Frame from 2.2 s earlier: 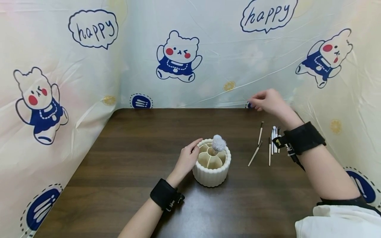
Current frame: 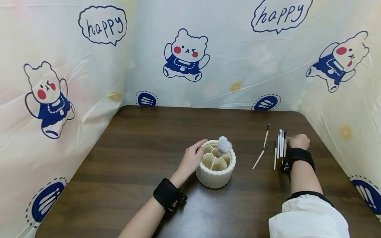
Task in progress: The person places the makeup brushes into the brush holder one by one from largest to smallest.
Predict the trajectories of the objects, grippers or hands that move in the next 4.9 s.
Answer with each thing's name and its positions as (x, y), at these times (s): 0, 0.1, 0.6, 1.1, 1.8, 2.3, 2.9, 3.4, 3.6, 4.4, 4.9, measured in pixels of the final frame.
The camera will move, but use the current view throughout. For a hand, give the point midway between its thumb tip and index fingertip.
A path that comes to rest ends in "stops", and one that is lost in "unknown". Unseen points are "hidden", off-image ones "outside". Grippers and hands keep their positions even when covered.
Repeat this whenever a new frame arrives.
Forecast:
flat dark-bristled makeup brush: (285, 143) (285, 143) (288, 140) (294, 142) (306, 115) (298, 96) (276, 101) (256, 127) (249, 136) (237, 153) (234, 155)
right hand: (284, 138) (284, 139) (288, 143) (295, 143) (300, 112) (290, 94) (267, 101) (246, 128) (239, 137) (227, 159) (226, 160)

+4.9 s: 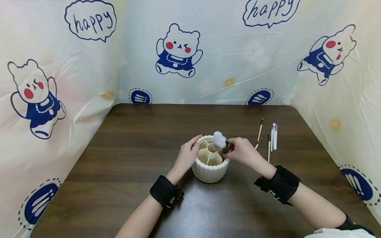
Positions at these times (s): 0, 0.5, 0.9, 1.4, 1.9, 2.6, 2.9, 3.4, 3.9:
left hand: (194, 138) (194, 139) (194, 138) (194, 138) (194, 136) (194, 140) (192, 142) (194, 130) (196, 141)
right hand: (221, 155) (218, 155) (219, 154) (226, 150) (223, 167) (223, 158) (223, 155) (220, 165) (224, 157)

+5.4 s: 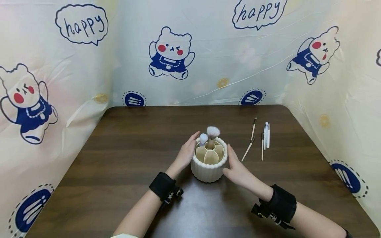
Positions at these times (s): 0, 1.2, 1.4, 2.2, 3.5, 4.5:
slim lavender makeup brush: (267, 134) (267, 134) (267, 134) (267, 134) (264, 131) (269, 108)
right hand: (221, 157) (245, 120) (256, 103) (269, 113) (265, 135) (265, 110)

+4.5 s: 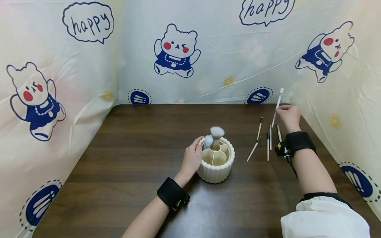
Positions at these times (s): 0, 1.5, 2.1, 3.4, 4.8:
slim lavender makeup brush: (277, 108) (225, 121) (224, 127) (222, 133) hidden
right hand: (273, 109) (220, 126) (219, 134) (218, 141) (217, 141)

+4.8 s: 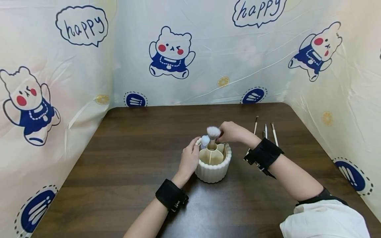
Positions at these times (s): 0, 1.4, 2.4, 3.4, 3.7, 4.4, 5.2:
slim cream makeup brush with brown tip: (274, 134) (274, 134) (273, 134) (280, 131) (280, 117) (250, 107) (223, 132)
right hand: (214, 141) (278, 114) (273, 134) (276, 129) (277, 116) (245, 108) (219, 136)

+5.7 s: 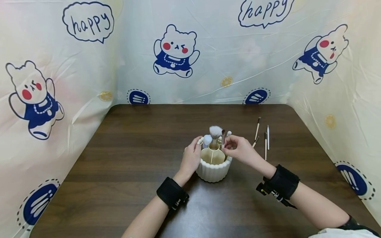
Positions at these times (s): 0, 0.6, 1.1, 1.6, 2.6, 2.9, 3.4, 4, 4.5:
slim cream makeup brush with brown tip: (224, 144) (222, 148) (223, 149) (224, 149) (229, 156) stops
right hand: (219, 148) (219, 153) (217, 154) (218, 153) (239, 91) (256, 73) (266, 95) (256, 123) (254, 130)

